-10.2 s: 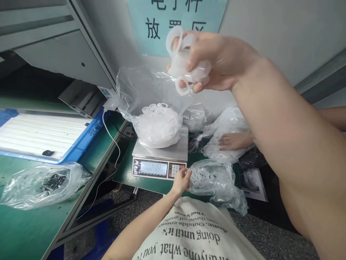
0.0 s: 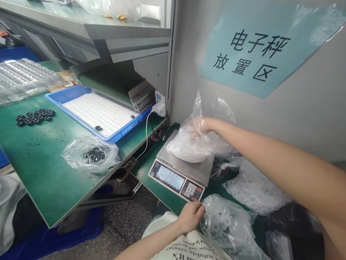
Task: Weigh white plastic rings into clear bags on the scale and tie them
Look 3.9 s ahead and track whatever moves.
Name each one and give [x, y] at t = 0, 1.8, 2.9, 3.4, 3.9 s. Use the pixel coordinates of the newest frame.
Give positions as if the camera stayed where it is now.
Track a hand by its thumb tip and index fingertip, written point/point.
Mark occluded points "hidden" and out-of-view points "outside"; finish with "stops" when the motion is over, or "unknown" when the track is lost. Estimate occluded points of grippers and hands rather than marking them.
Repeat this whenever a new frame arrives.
crumpled clear bag of rings: [230, 227] [235, 231] [228, 226] [236, 233] [232, 226]
single white plastic ring: hidden hidden hidden [245, 223] [217, 111]
left hand: [203, 206]/[202, 217] [214, 210]/[211, 216] [213, 211]/[211, 217] [210, 208]/[209, 217] [207, 211]/[205, 214]
right hand: [193, 139]/[189, 134] [231, 220]/[225, 209] [222, 223]/[216, 214] [237, 220]/[232, 216] [228, 118]/[219, 109]

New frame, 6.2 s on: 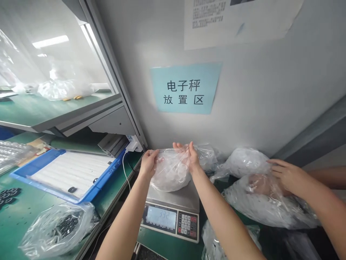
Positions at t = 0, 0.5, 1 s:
left hand: [162, 150]/[154, 155] [183, 156]/[178, 162] [173, 152]/[167, 152]
right hand: [190, 140]/[180, 151] [165, 159]/[162, 147] [166, 147]/[165, 158]

